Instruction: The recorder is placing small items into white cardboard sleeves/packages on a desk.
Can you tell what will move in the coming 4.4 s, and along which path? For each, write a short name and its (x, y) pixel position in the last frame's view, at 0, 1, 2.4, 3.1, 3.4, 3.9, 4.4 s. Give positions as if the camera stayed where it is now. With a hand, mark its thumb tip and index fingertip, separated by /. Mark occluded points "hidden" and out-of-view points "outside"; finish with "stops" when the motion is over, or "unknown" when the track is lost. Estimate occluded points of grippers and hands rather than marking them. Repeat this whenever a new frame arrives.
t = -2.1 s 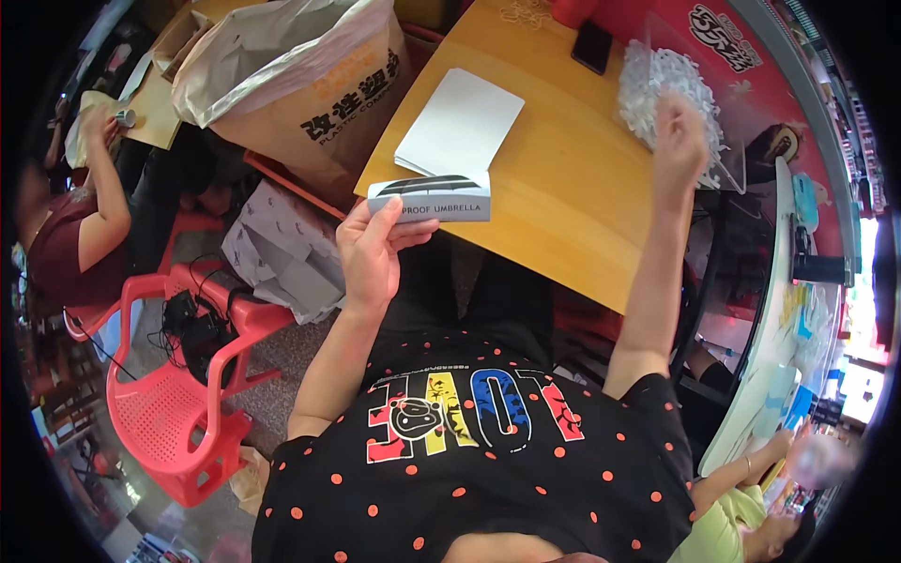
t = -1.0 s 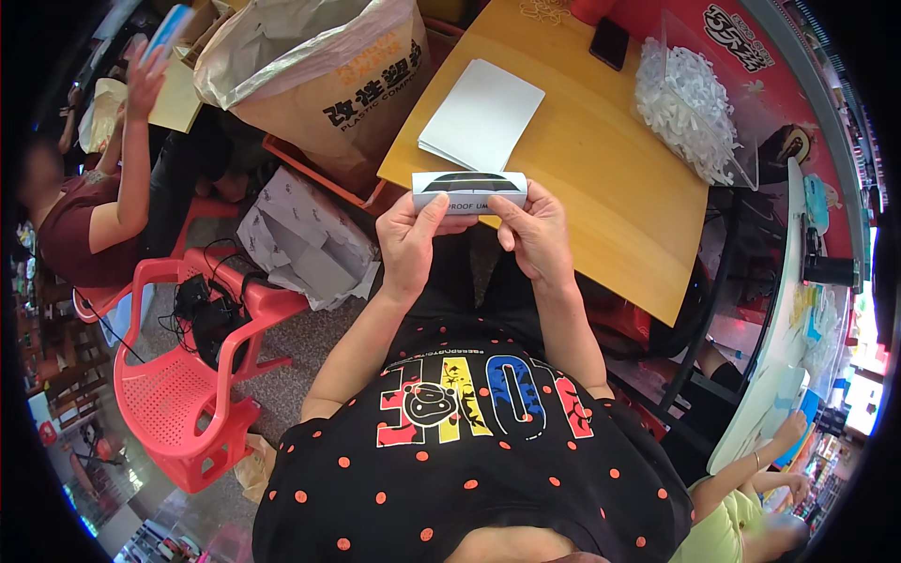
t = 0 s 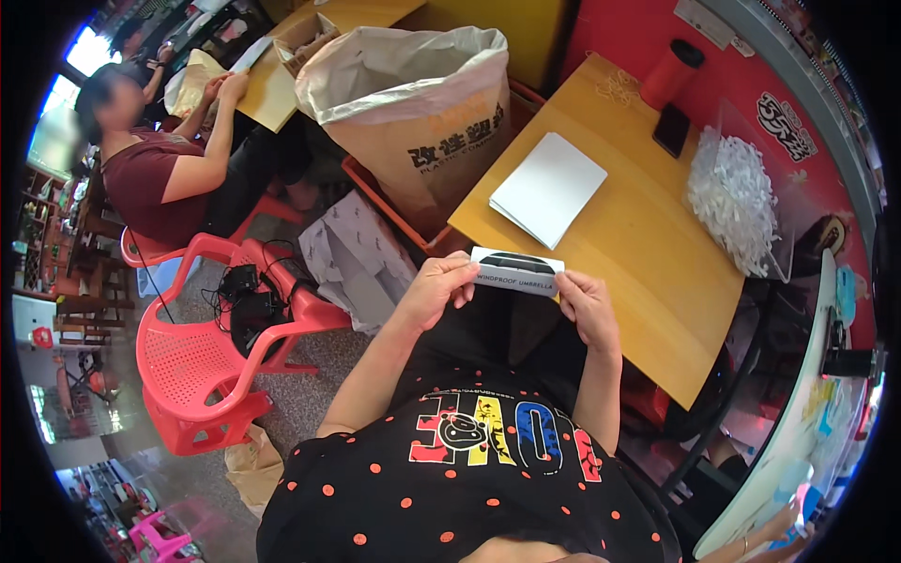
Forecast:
printed umbrella card sleeve: (549, 189) (549, 189) (546, 269) (540, 272) (539, 277) (541, 275) (531, 275)
left hand: (474, 262)/(484, 272) (450, 243)/(458, 237) (482, 275)/(493, 264) (513, 292)/(520, 282) (512, 291)/(517, 286) (508, 276)/(524, 276) (501, 272)/(517, 272)
right hand: (559, 274)/(551, 291) (549, 244)/(548, 238) (589, 278)/(588, 275) (583, 283)/(589, 283) (580, 283)/(582, 280) (580, 282)/(581, 279) (571, 286)/(570, 282)

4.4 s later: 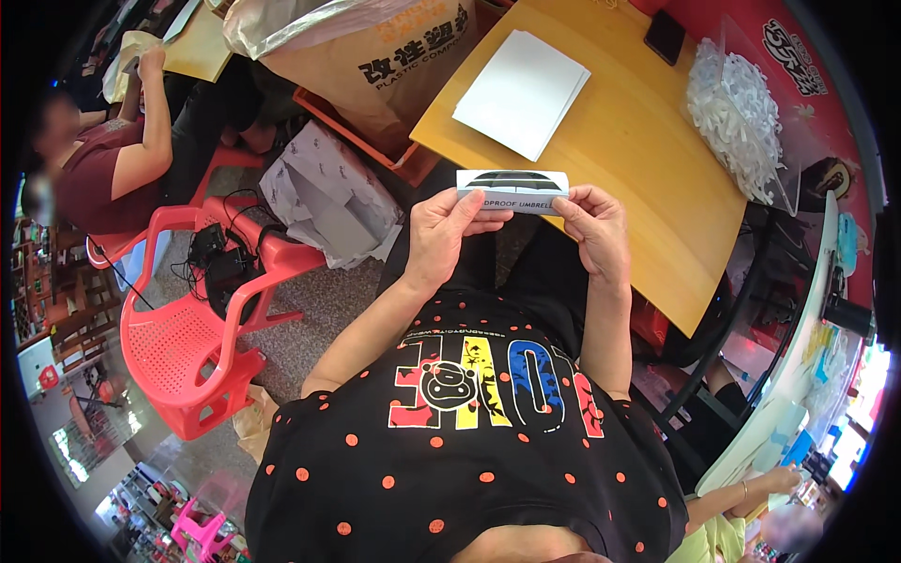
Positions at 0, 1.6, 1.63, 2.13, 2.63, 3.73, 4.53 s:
left hand: (476, 191)/(496, 189) (491, 206)/(497, 194) (492, 208)/(497, 194) (503, 211)/(498, 198) (504, 215)/(499, 200) (487, 225)/(495, 210) (475, 213)/(486, 200)
right hand: (561, 202)/(559, 198) (558, 213)/(561, 204) (558, 214)/(561, 206) (557, 209)/(560, 202) (554, 207)/(557, 205) (552, 209)/(554, 218) (528, 254)/(529, 246)

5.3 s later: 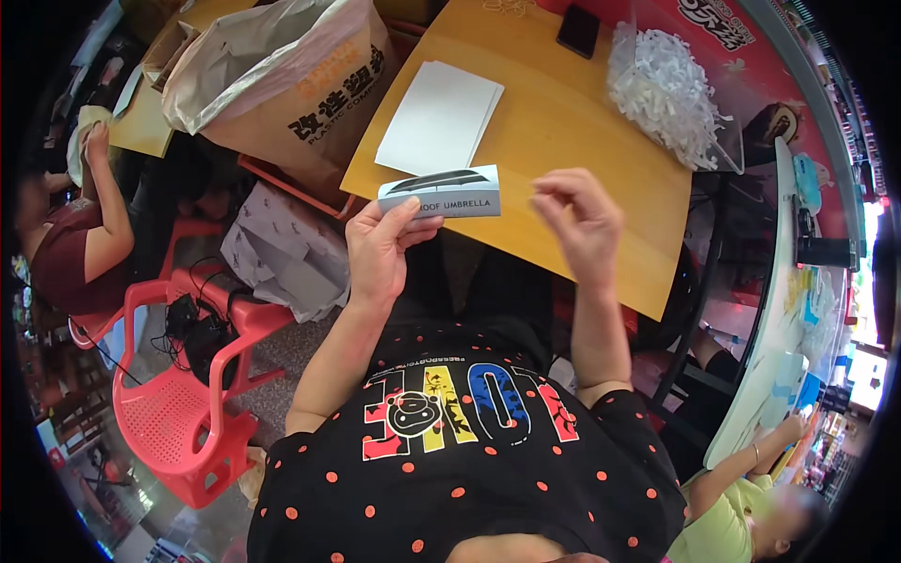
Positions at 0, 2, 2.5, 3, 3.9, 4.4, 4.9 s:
printed umbrella card sleeve: (439, 194) (378, 186) hidden hidden hidden hidden hidden
printed umbrella card sleeve: (438, 120) (438, 120) (438, 120) (431, 134) (440, 224) (456, 235) (469, 272)
left hand: (409, 201)/(420, 196) (322, 192)/(332, 212) (264, 143)/(261, 133) (380, 203)/(393, 200) (401, 237)/(425, 234) (405, 252)/(417, 243) (434, 307)/(452, 286)
right hand: (543, 191)/(547, 181) (501, 198)/(482, 204) (462, 184)/(463, 160) (465, 185)/(461, 182) (506, 216)/(497, 220) (514, 232)/(514, 230) (526, 267)/(534, 269)

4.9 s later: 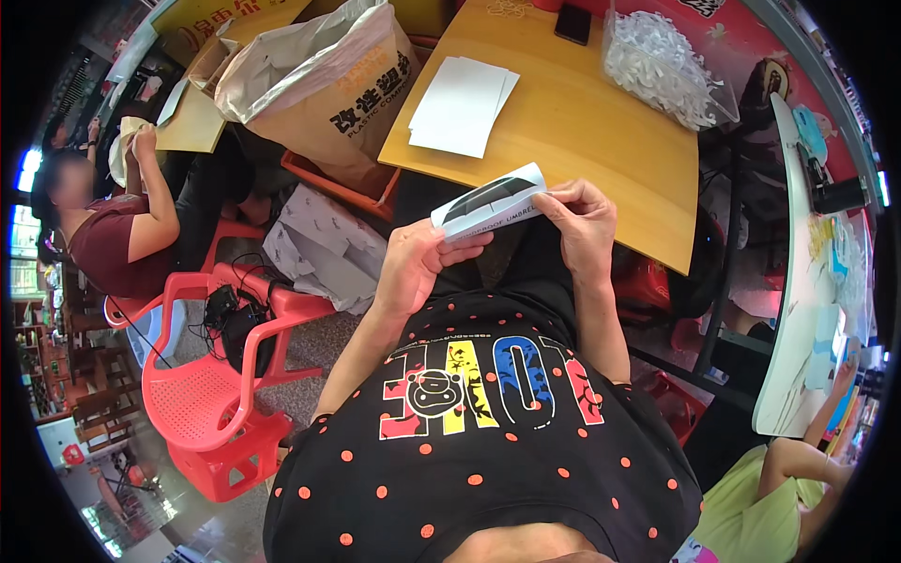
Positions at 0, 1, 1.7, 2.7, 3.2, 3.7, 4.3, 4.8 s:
printed umbrella card sleeve: (489, 203) (475, 195) (484, 161) (475, 154) stops
left hand: (457, 227)/(473, 210) (453, 210)/(468, 202) (466, 181)/(482, 177) (468, 184)/(472, 174) (472, 180)/(476, 169) (474, 182)/(476, 169) (471, 180)/(472, 164) (470, 188)/(471, 172)
right hand: (539, 197)/(547, 201) (527, 190)/(531, 192) (528, 164)/(534, 168) (525, 180)/(525, 172) (521, 176)/(522, 166) (522, 176)/(524, 168) (528, 168)/(530, 160) (527, 171)/(532, 170)

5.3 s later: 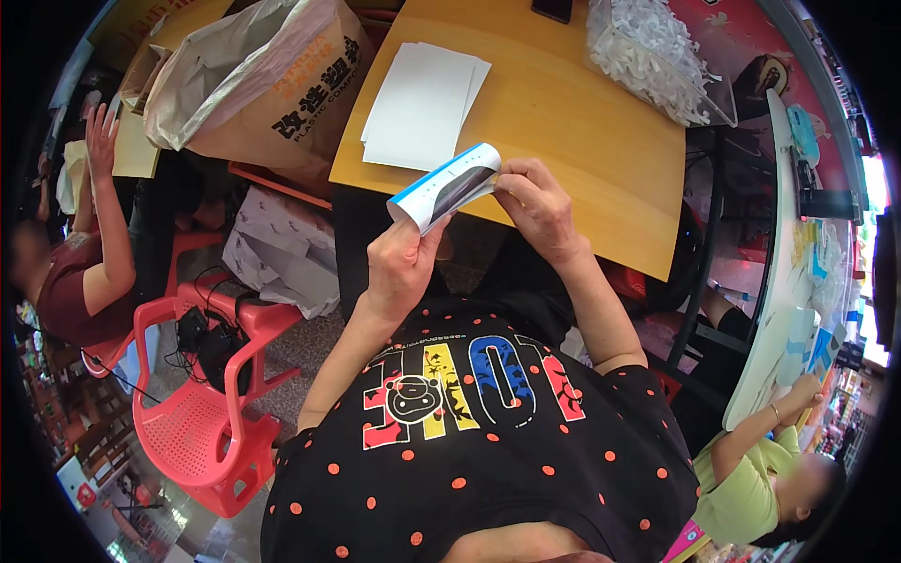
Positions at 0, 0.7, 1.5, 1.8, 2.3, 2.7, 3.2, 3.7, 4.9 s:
white adhesive backing strip: hidden hidden hidden (481, 203) (435, 270) (713, 30) hidden hidden hidden
left hand: (439, 218)/(439, 199) (437, 221)/(437, 202) (436, 232)/(436, 215) (430, 228)/(430, 208) (431, 234)/(434, 216) (409, 198)/(426, 192) (402, 185)/(421, 182) (410, 194)/(427, 186) (414, 193)/(430, 197)
right hand: (498, 191)/(502, 184) (498, 193)/(501, 184) (491, 199)/(497, 207) (506, 209)/(506, 206) (463, 296)/(449, 291) (732, 54)/(741, 50) (497, 184)/(502, 173) (496, 183)/(500, 182) (493, 188)/(496, 206)

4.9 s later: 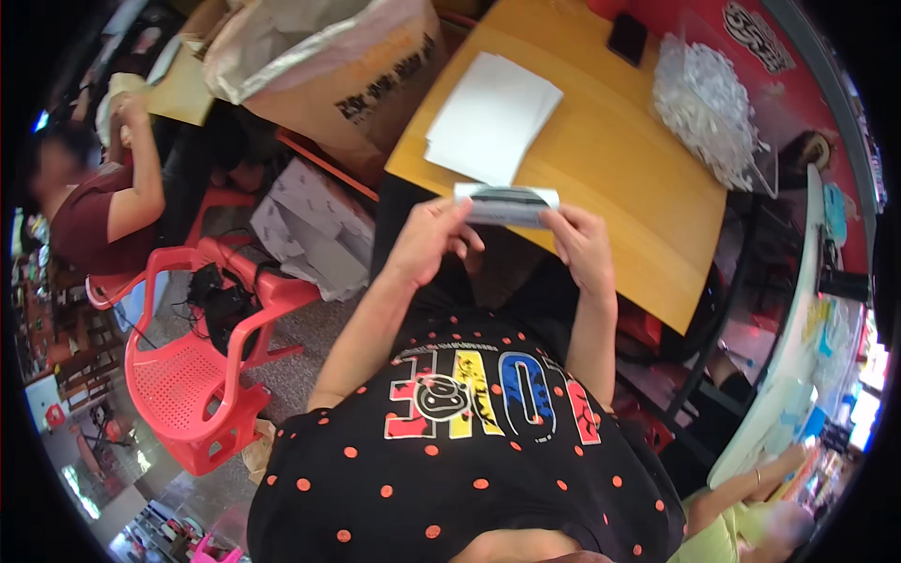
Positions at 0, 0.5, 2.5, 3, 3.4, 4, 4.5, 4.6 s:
printed umbrella card sleeve: (505, 205) (391, 90) hidden hidden hidden hidden hidden hidden
printed umbrella card sleeve: (490, 118) (490, 118) (490, 118) (490, 118) (492, 105) (482, 218) (491, 229) (501, 215)
left hand: (470, 201)/(484, 208) (346, 108)/(344, 127) (428, 226)/(387, 191) (427, 235)/(386, 198) (422, 196)/(454, 203) (451, 226)/(466, 202) (456, 246)/(475, 242) (436, 239)/(449, 226)
right hand: (546, 213)/(545, 231) (586, 208)/(568, 207) (743, 87)/(741, 84) (494, 189)/(496, 162) (526, 165)/(523, 152) (547, 231)/(544, 225) (548, 219)/(545, 215) (556, 219)/(555, 214)

